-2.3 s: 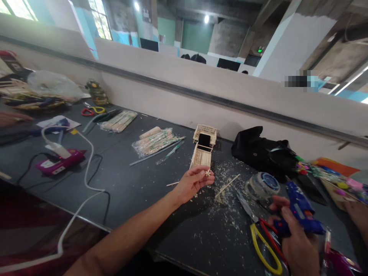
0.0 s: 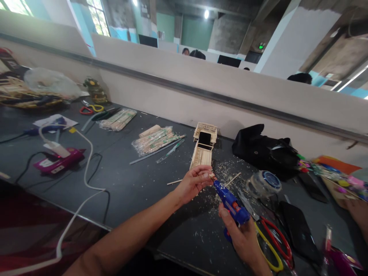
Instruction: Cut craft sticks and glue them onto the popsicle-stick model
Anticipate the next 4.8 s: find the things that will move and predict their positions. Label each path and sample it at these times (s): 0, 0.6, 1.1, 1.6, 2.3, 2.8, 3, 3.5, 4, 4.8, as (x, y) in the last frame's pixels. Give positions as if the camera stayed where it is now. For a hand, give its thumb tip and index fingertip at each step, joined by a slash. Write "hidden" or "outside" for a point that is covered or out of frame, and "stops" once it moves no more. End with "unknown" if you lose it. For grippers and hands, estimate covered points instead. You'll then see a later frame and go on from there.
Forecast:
blue hot glue gun: (232, 205) (234, 204) (232, 204) (231, 204) (232, 204) (232, 204) (230, 205) (231, 204) (232, 204) (241, 212)
left hand: (211, 175)/(211, 169) (211, 175)/(211, 169) (211, 174)/(211, 169) (211, 174)/(211, 169) (211, 175)/(211, 169) (211, 175)/(211, 169) (211, 174)/(211, 169) (212, 175)/(211, 170) (210, 174)/(211, 168) (216, 188)/(215, 176)
right hand: (221, 209)/(220, 206) (222, 207)/(220, 206) (221, 207)/(220, 207) (220, 207)/(220, 204) (221, 207)/(221, 205) (221, 206)/(220, 206) (219, 207)/(219, 204) (220, 208)/(219, 204) (221, 206)/(220, 205) (229, 215)/(224, 220)

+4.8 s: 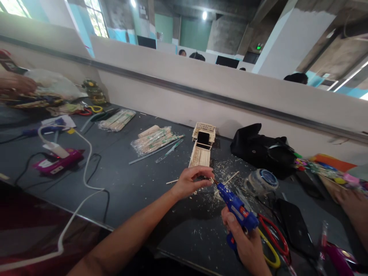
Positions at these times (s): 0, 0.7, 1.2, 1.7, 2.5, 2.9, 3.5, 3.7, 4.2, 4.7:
blue hot glue gun: (237, 209) (239, 210) (280, 192) (275, 176) stops
small star-shaped wooden piece: (212, 179) (207, 170) hidden hidden (216, 188) (227, 174) (224, 173) stops
left hand: (214, 186)/(213, 175) (210, 175)/(208, 172) (200, 195)/(203, 195) (197, 197)/(199, 198) (214, 186)/(212, 189) (223, 174)/(222, 177) (224, 173)/(220, 171) (226, 173)/(221, 174) (226, 173)/(219, 177) (225, 175)/(222, 175)
right hand: (226, 212)/(223, 217) (228, 210)/(225, 219) (262, 195)/(268, 199) (265, 176)/(276, 179) (266, 190)/(264, 184) (235, 178)/(229, 177) (228, 175)/(225, 177) stops

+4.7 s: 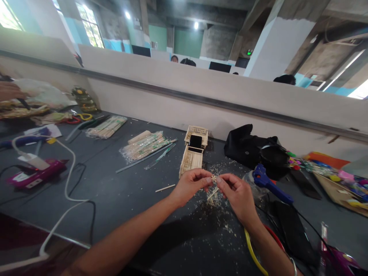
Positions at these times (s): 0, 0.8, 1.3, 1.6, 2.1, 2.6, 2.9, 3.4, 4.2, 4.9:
small star-shaped wooden piece: (214, 179) (213, 181) (214, 177) (213, 179) (212, 178) (211, 179) (210, 179) (197, 177) hidden hidden
left hand: (216, 180)/(213, 179) (215, 178)/(211, 182) (210, 171)/(213, 176) (213, 175)/(211, 181) (213, 174)/(211, 180) (210, 177)/(210, 178) (212, 179)/(210, 179) (198, 175)/(197, 174) (156, 185)/(164, 184) (151, 187)/(157, 184)
right hand: (216, 178)/(215, 183) (214, 178)/(212, 184) (216, 176)/(215, 183) (214, 177)/(214, 185) (214, 177)/(213, 182) (214, 184)/(211, 182) (210, 186)/(207, 185) (214, 180)/(211, 181) (209, 183)/(204, 184) (211, 185)/(207, 183)

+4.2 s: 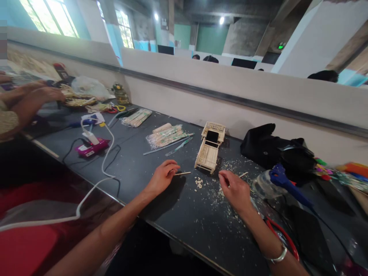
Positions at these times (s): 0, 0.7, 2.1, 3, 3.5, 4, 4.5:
left hand: (174, 170)/(180, 170) (170, 171)/(175, 169) (207, 167)/(206, 170) (211, 171)/(211, 175) (213, 174)/(212, 177) stops
right hand: (222, 174)/(217, 175) (225, 175)/(220, 173) (236, 170)/(233, 173) (217, 176)/(215, 179) (216, 175)/(213, 177) (217, 177)/(212, 176) (217, 177)/(211, 174)

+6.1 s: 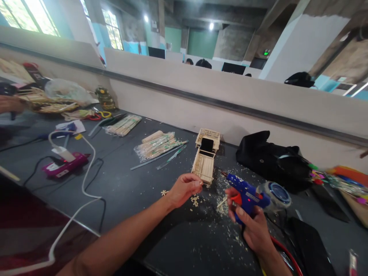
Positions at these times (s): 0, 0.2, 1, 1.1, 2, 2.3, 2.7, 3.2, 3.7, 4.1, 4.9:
blue hot glue gun: (246, 195) (236, 201) (235, 204) (236, 204) (236, 203) (236, 203) (236, 203) (240, 202) (289, 183) (279, 190) (281, 194)
right hand: (237, 206)/(229, 198) (235, 208)/(222, 203) (234, 212)/(222, 208) (234, 212)/(222, 208) (233, 211)/(222, 208) (234, 210)/(222, 208) (233, 210)/(221, 209) (238, 209)/(225, 208) (278, 192)/(282, 186) (275, 196)/(280, 188) (211, 194)/(207, 196)

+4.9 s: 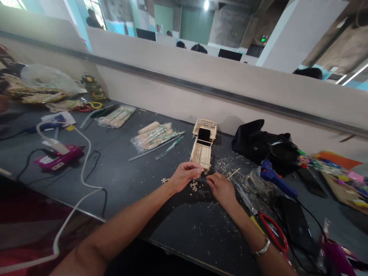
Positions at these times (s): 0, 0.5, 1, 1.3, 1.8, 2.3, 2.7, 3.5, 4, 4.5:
tiny cut craft stick piece: hidden hidden hidden hidden (202, 180) (210, 175) (209, 176) stops
left hand: (202, 171)/(201, 171) (204, 172)/(202, 173) (204, 171)/(203, 172) (204, 171)/(202, 172) (204, 171)/(203, 172) (207, 175)/(205, 175) (208, 177)/(206, 177) stops
right hand: (208, 180)/(205, 183) (212, 173)/(210, 175) (208, 177)/(206, 180) (210, 185)/(204, 185) (202, 181)/(202, 183) (211, 175)/(212, 176) (209, 177)/(210, 177) stops

